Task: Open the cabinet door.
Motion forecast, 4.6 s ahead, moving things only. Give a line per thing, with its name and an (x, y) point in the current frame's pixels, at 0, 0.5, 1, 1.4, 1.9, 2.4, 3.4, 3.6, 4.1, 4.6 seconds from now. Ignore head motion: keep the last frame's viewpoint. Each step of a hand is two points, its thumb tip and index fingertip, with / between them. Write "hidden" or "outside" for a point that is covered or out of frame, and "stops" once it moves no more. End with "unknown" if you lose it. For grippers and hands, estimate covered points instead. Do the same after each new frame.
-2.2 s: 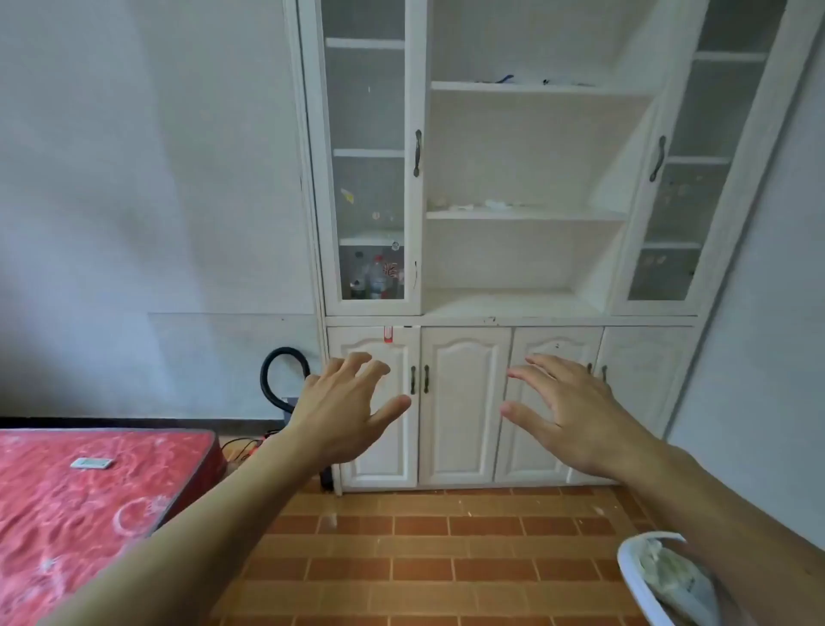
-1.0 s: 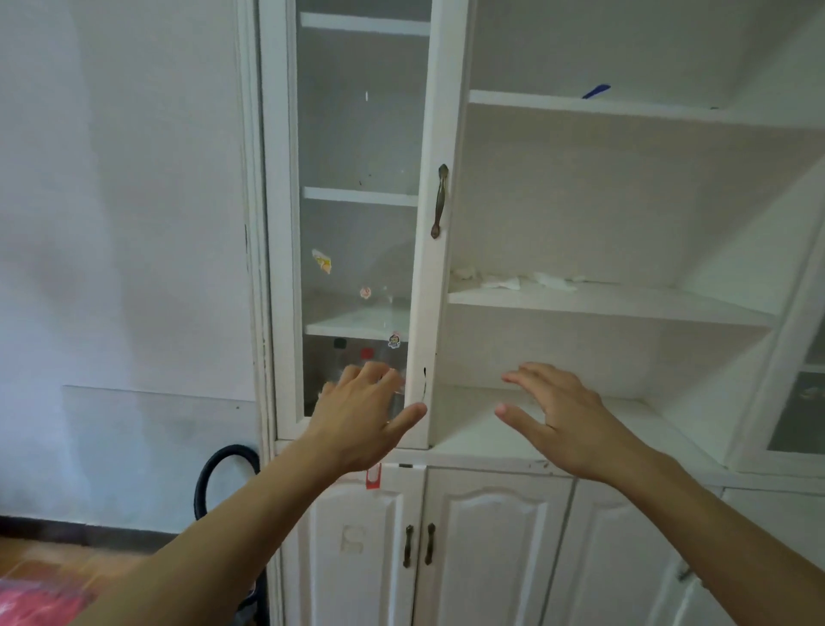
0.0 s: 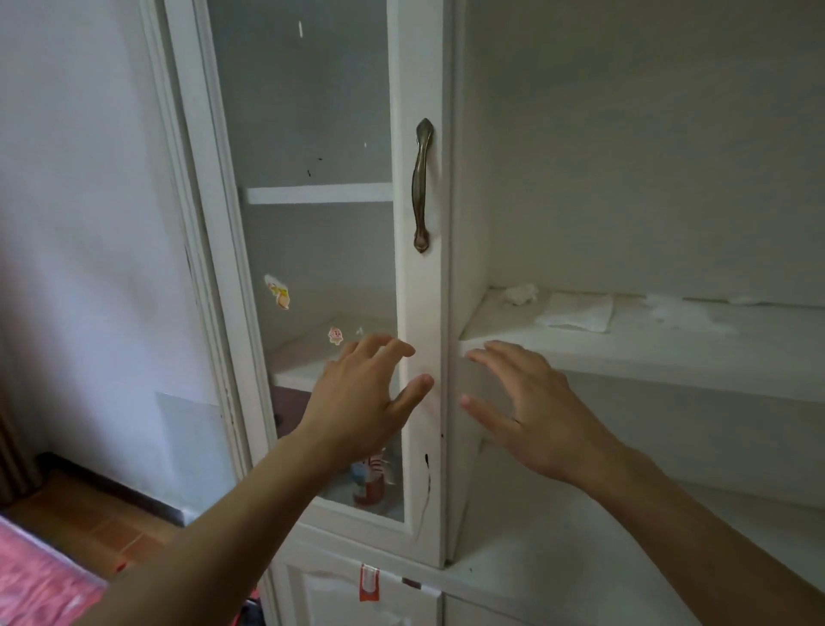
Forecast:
white glass-paneled cabinet door: (320, 181) (320, 181) (317, 178) (309, 192) (288, 190) (258, 198) (137, 210) (100, 212) (92, 216) (40, 221)
left hand: (432, 374)/(415, 347) (427, 262)/(409, 230) (447, 238)/(436, 196) (440, 263)/(415, 200) (404, 282)/(401, 208) (362, 305)/(362, 299) (93, 435)/(156, 375) (3, 440)/(80, 381) outside outside
right hand: (463, 391)/(468, 346) (446, 319)/(455, 279) (435, 330)/(460, 279) (437, 326)/(455, 292) (418, 358)/(445, 304) (407, 356)/(441, 309) (392, 403)/(427, 361) (390, 405)/(426, 361) (241, 458)/(281, 402) (176, 495)/(220, 439)

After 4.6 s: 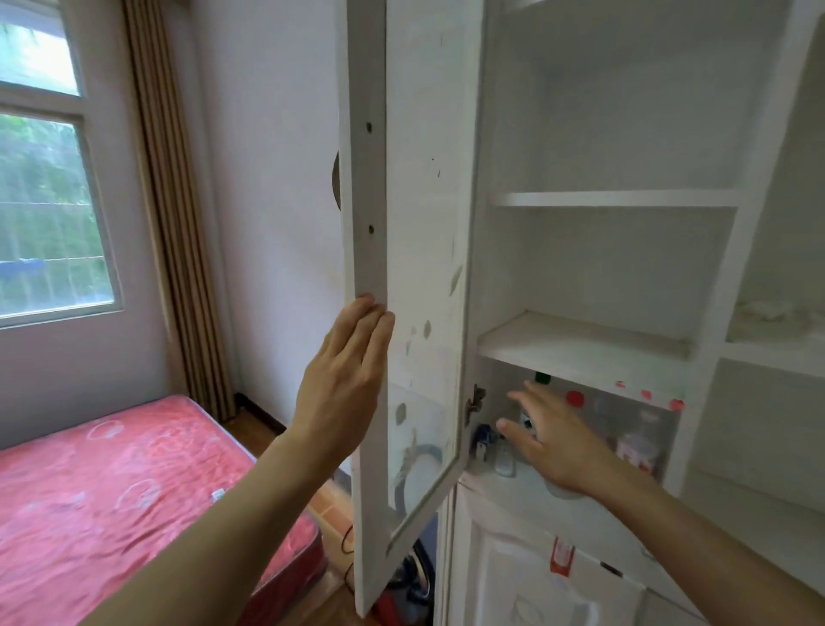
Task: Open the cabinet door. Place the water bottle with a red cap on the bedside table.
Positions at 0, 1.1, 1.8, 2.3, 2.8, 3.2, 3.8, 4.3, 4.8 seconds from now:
white glass-paneled cabinet door: (415, 213) (452, 297) stops
water bottle with red cap: (572, 410) (572, 410) (572, 410) (572, 410) (572, 410) (571, 430) (568, 439) (547, 447) (518, 504)
left hand: (367, 345)/(379, 318) (456, 442)/(435, 406) (565, 476)/(543, 446) (572, 467)/(549, 442) (574, 444)/(554, 420) (587, 440)/(560, 414) (582, 452)/(560, 427) (562, 465)/(535, 435) (542, 513)/(497, 480)
right hand: (499, 420)/(509, 389) (540, 463)/(551, 430) (628, 485)/(631, 455) (606, 481)/(614, 461) (589, 462)/(601, 450) (590, 462)/(606, 452) (593, 472)/(609, 459) (578, 500)/(592, 484) (550, 578)/(540, 581)

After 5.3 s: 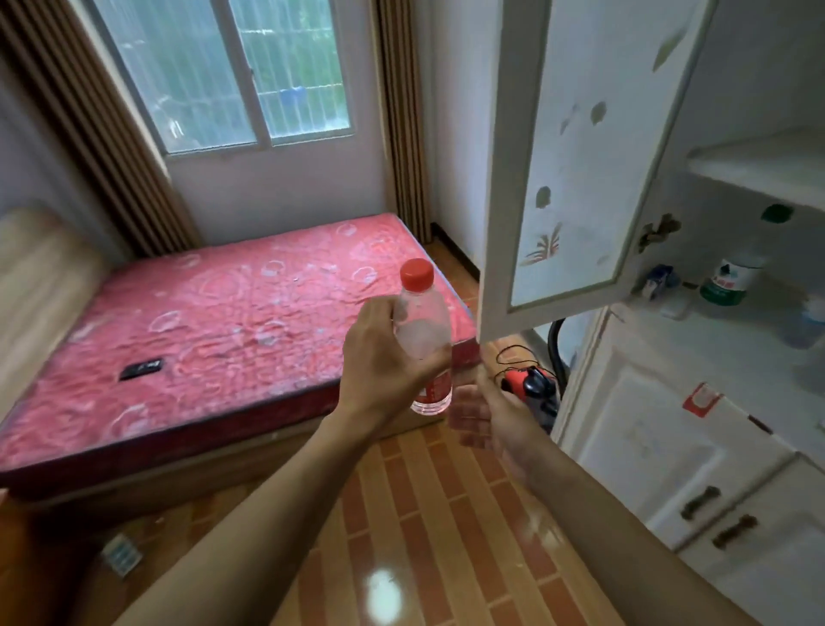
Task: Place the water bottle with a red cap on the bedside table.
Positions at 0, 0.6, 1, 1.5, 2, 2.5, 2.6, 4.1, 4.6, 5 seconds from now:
water bottle with red cap: (424, 337) outside outside outside outside outside outside outside outside outside
left hand: (449, 347)/(408, 317) outside outside outside outside outside outside outside outside outside
right hand: (477, 376)/(453, 397) (90, 459)/(93, 491) outside outside outside outside outside outside outside outside

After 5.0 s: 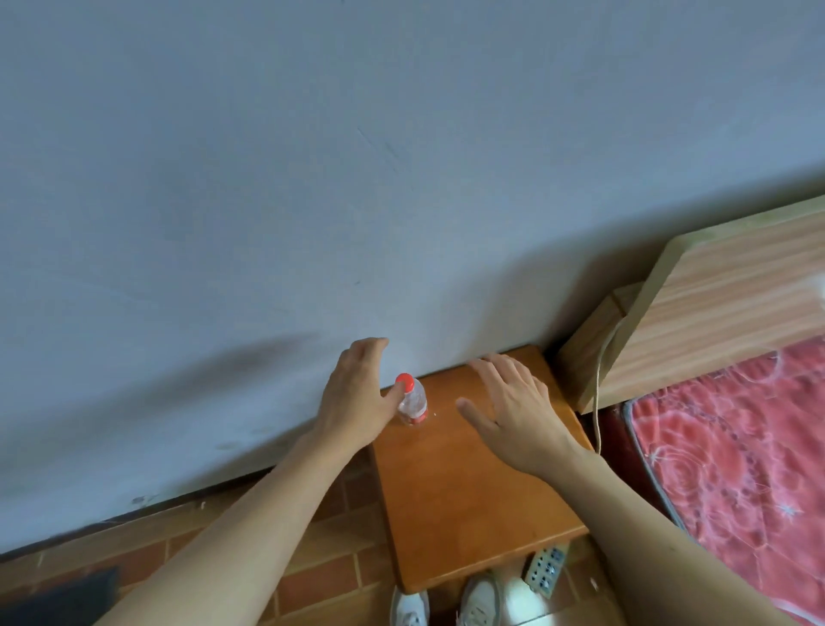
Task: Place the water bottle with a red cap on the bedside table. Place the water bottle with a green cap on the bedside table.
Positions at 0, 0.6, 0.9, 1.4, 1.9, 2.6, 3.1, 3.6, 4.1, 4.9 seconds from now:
left hand: (402, 379)/(383, 337) (465, 323)/(449, 263) (613, 365)/(615, 274) unknown
right hand: (455, 391)/(468, 353) (544, 370)/(585, 304) (745, 510)/outside unknown

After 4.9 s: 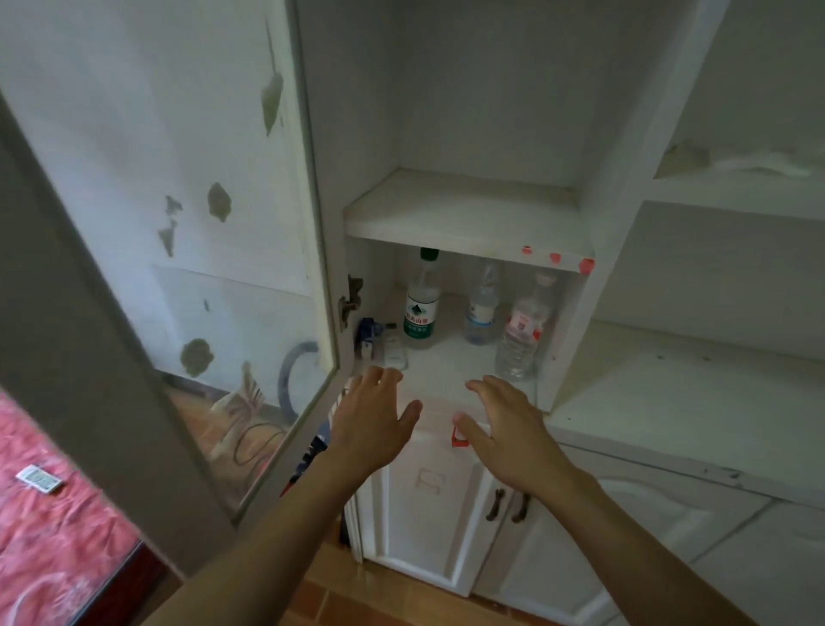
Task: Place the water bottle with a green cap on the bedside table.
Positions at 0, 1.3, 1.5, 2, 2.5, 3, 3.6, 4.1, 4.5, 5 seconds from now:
water bottle with green cap: (421, 298) (425, 296) (428, 295) (436, 324) (445, 403) outside hidden hidden hidden hidden
left hand: (421, 397)/(401, 370) (437, 305)/(418, 298) (440, 304)/(421, 299) (448, 344)/(425, 330) (470, 425)/(435, 399) outside unknown
right hand: (456, 410)/(467, 379) (454, 346)/(460, 331) (453, 345)/(459, 331) (462, 365)/(467, 349) (494, 414)/(475, 432) (403, 567)/(372, 625) unknown

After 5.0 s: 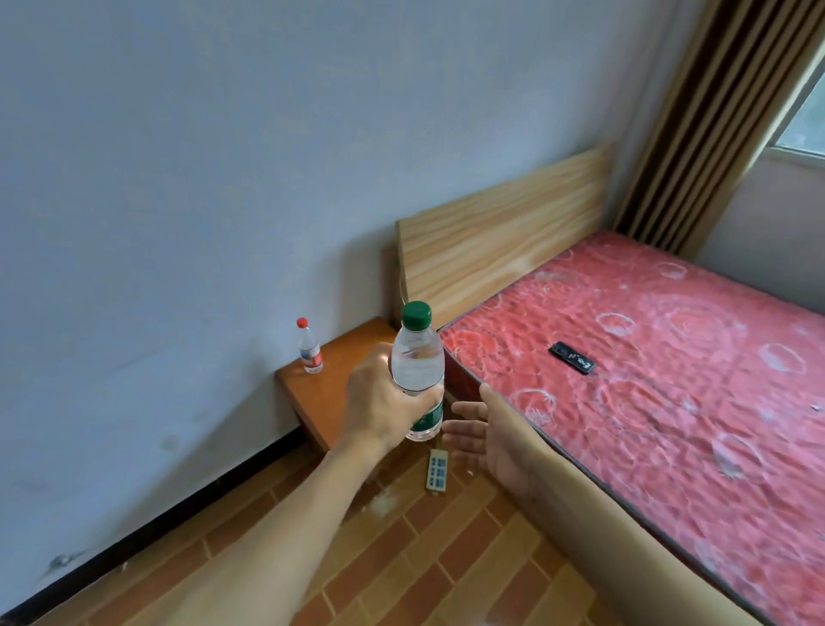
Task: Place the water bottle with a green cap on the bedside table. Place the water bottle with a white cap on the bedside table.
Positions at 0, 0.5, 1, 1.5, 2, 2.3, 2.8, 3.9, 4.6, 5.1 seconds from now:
water bottle with green cap: (418, 370) (380, 309) (374, 279) (357, 288) (349, 316) (347, 328) (341, 334) (343, 342) stops
left hand: (449, 386)/(414, 356) (398, 303)/(372, 285) (392, 264)/(369, 253) (367, 273)/(349, 264) (356, 301)/(340, 295) (354, 316)/(338, 309) (348, 321)/(333, 317) (350, 328)/(335, 316) (372, 257)/(356, 243) (384, 224)/(375, 211)
right hand: (479, 389)/(451, 413) (423, 315)/(404, 337) (408, 279)/(394, 296) (385, 288)/(373, 305) (377, 308)/(366, 323) (368, 306)/(364, 321) (356, 308)/(360, 313) (368, 301)/(371, 304) (393, 231)/(394, 235) (413, 216)/(423, 211)

